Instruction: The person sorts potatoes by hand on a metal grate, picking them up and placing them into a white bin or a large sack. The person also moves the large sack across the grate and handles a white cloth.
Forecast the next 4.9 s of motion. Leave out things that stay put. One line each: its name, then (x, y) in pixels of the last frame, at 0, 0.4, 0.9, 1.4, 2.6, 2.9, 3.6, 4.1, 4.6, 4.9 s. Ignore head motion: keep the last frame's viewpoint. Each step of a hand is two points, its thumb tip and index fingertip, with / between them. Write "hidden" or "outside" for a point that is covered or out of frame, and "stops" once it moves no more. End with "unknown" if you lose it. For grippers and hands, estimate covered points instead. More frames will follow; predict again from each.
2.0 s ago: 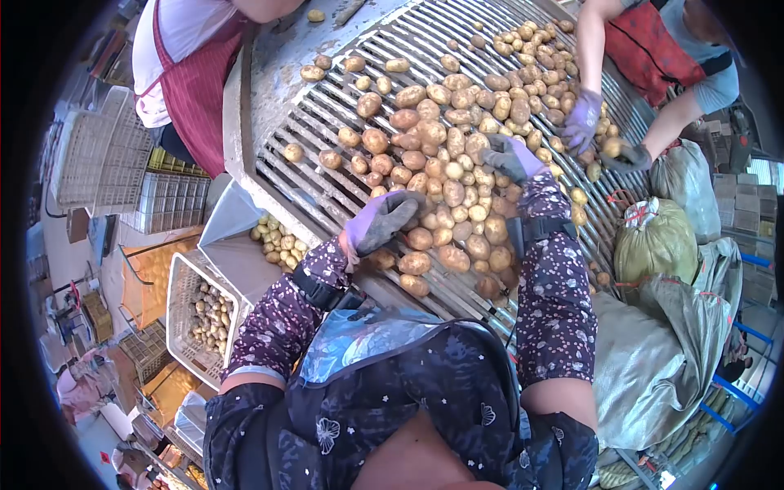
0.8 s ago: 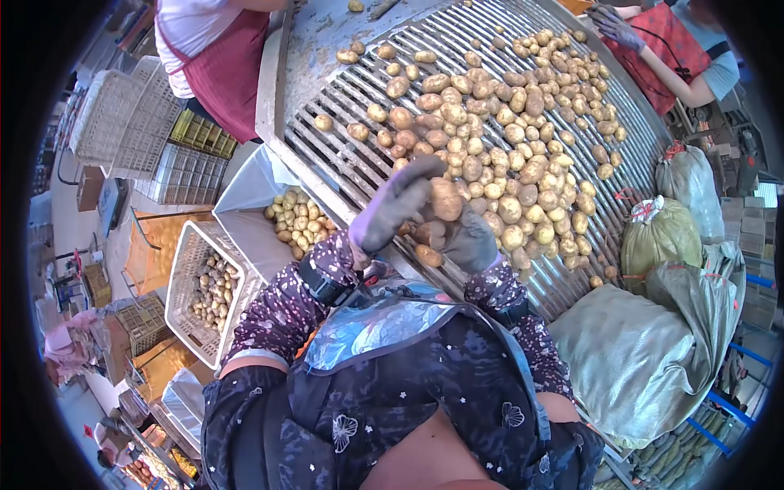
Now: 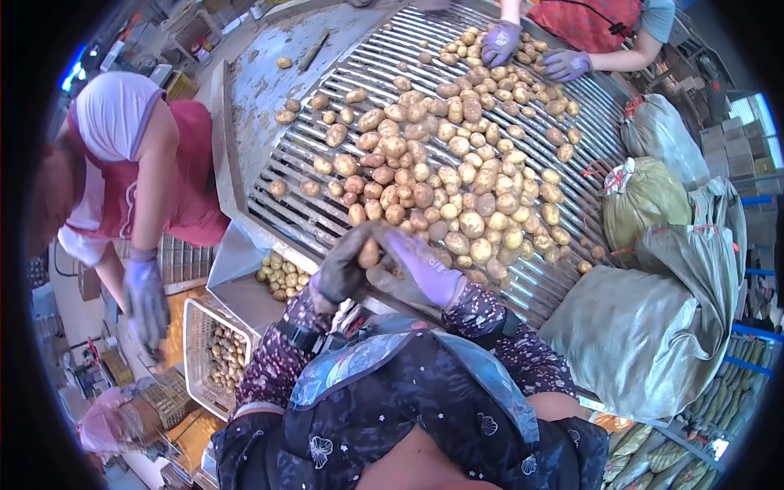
round mottled brown potato: hidden hidden hidden hidden (358, 250) (359, 249) (358, 247) (343, 257) (355, 276) (336, 284)
left hand: (349, 232)/(375, 226) (285, 251)/(286, 247) (414, 198)/(408, 166) (391, 195)/(382, 161) (348, 225)/(376, 232) (352, 222)/(380, 230) (350, 221)/(378, 228) (333, 230)/(365, 233) (343, 257)/(366, 253) (325, 256)/(355, 256)
right hand: (381, 264)/(382, 229) (489, 204)/(508, 184) (458, 224)/(478, 194) (470, 193)/(470, 177) (394, 199)/(396, 176) (427, 154)/(430, 141) (388, 136)/(395, 117) (382, 152)/(383, 136) (296, 241)/(291, 227) (330, 175)/(341, 148)

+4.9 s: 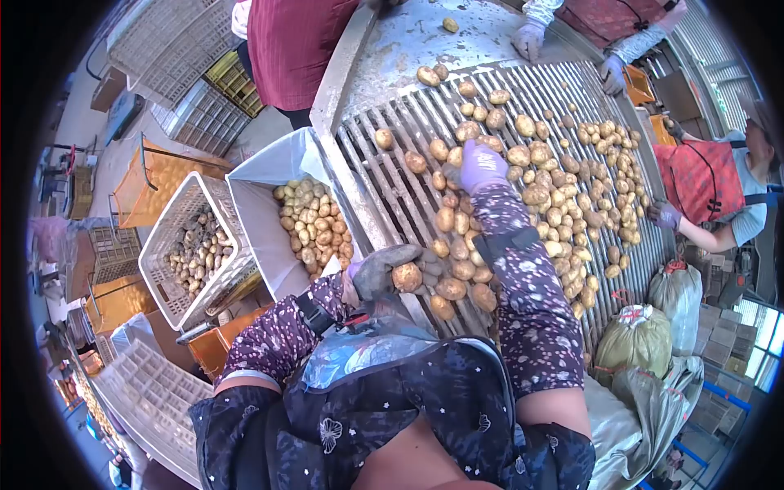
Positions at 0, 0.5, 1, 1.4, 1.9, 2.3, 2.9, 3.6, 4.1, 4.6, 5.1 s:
round mottled brown potato: (407, 277) (405, 255) (358, 271) (234, 326) hidden hidden hidden hidden hidden hidden hidden
large golden potato: hidden (466, 189) (364, 248) (233, 306) hidden hidden hidden hidden hidden hidden hidden
large oblong potato: hidden hidden hidden hidden hidden (489, 297) (492, 292) (340, 314) hidden hidden hidden
left hand: (416, 246)/(439, 262) (404, 209)/(437, 233) (341, 224)/(381, 220) (222, 303)/(232, 296) (279, 254)/(276, 237) (465, 279)/(486, 257) (425, 254)/(442, 250) (319, 271)/(360, 281) (217, 327)/(210, 319) (452, 291)/(472, 273) (468, 299)/(479, 288)
right hand: (447, 166)/(469, 149) (479, 194)/(461, 172) (399, 248)/(381, 227) (373, 246)/(365, 237) (413, 297)/(408, 284) (524, 297)/(530, 284) (480, 300)/(497, 280) (357, 302)/(355, 273) (389, 308)/(382, 288) (496, 338)/(505, 326) (516, 311)/(524, 289)

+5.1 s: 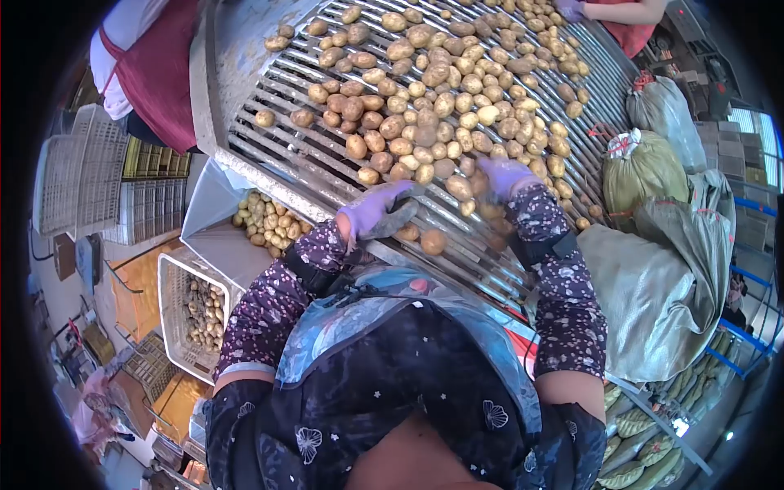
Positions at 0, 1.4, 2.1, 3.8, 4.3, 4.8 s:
left hand: (415, 209)/(423, 193) (237, 349)/(243, 354) (384, 201)/(388, 171) (289, 222)/(307, 214) (161, 250)/(168, 236) (378, 166)/(372, 130)
right hand: (483, 195)/(480, 169) (366, 223)/(356, 213) (503, 187)/(511, 169) (351, 218)/(339, 191) (381, 202)/(375, 192) (439, 186)/(449, 158)

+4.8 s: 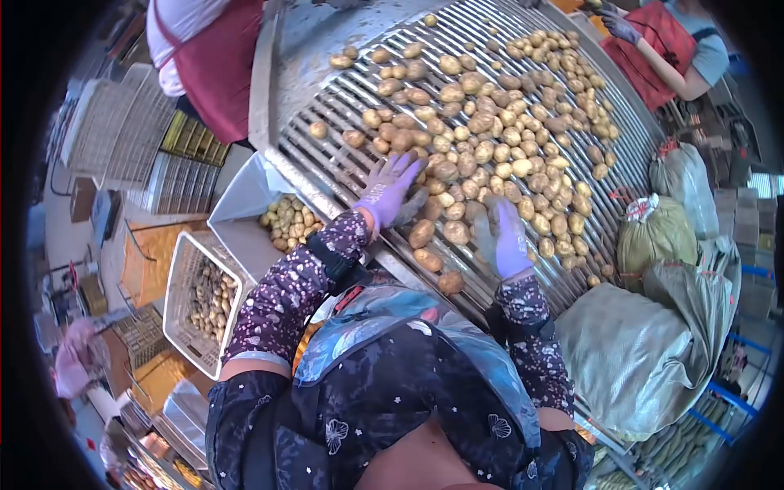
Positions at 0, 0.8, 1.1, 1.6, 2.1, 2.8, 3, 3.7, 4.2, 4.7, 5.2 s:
flat wooden stick: hidden hidden hidden hidden hidden (395, 164) (395, 164) (395, 164) (395, 164) (387, 176) (404, 177)
round tan potato: hidden hidden hidden hidden hidden hidden hidden (436, 208) (417, 230) (384, 226) (358, 221)
left hand: (421, 193)/(421, 160) (404, 182)/(405, 152) (407, 180)/(407, 149) (406, 180)/(407, 150) (404, 184)/(404, 155) (401, 189)/(402, 158) (413, 190)/(413, 178) (425, 183)/(453, 194) (407, 195)/(436, 206) (370, 197)/(402, 199) (354, 193)/(377, 193)
right hand: (472, 221)/(484, 197) (480, 186)/(494, 166) (462, 199)/(460, 180) (456, 203)/(467, 174) (489, 219)/(493, 199) (544, 204)/(557, 195) (534, 200)/(546, 185) (537, 211)/(545, 201) (539, 210)/(538, 205) (443, 175)/(440, 160) (436, 195)/(438, 173)

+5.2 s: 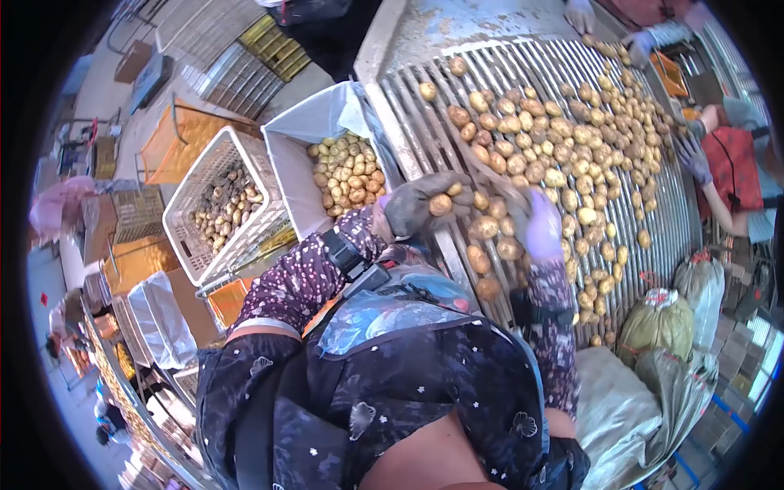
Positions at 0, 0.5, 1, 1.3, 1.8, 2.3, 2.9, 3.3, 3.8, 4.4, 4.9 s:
flat wooden stick: (492, 179) (525, 230) (547, 235) (620, 276) (638, 262) (623, 278) (607, 293) (595, 304) (600, 263) hidden hidden
left hand: (450, 175)/(471, 185) (237, 174)/(243, 170) (451, 177)/(461, 193) (523, 185)/(527, 183) (491, 196)/(495, 199) (493, 213)/(500, 214) (497, 208)/(500, 210) (509, 235)/(515, 222) (515, 303)/(521, 305) (525, 113)/(526, 105) (518, 197)/(535, 184)
right hand: (512, 210)/(522, 189) (523, 235)/(530, 217) (542, 255)/(544, 239) (603, 289)/(598, 278) (651, 256)/(644, 249) (594, 309)/(598, 310) (542, 294)/(545, 284) (608, 295)/(611, 297) (607, 250)/(612, 247) (606, 150)/(594, 136) (619, 279)/(621, 283)

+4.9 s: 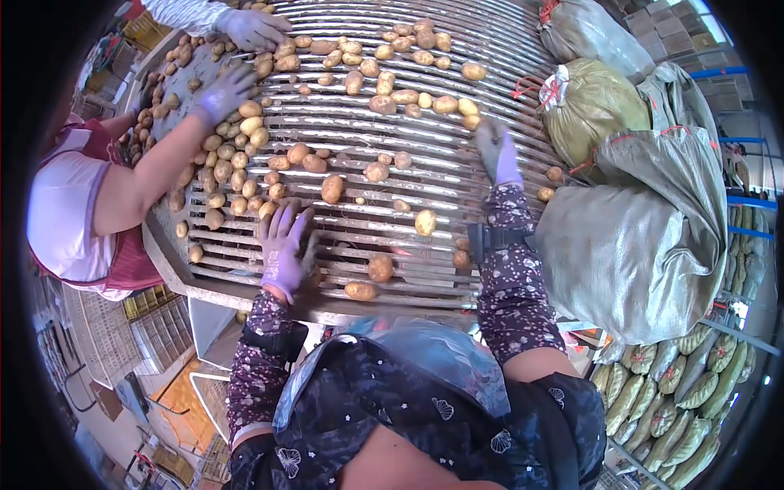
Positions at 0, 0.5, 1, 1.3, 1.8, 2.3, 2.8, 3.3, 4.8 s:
left hand: (310, 235)/(306, 210) (344, 247)/(345, 224) (390, 297)/(404, 280) (359, 269)/(370, 251) (360, 269)/(360, 245) (327, 270)/(339, 254) (217, 174)/(212, 164) (216, 159)/(213, 147) (211, 388)/(205, 388)
right hand: (493, 131)/(502, 127) (522, 130)/(533, 131) (518, 154)/(538, 153) (515, 163)/(535, 168) (516, 168)/(528, 165) (469, 101)/(473, 95) (259, 139)/(258, 125) (444, 189)/(446, 173) (278, 275)/(269, 269)

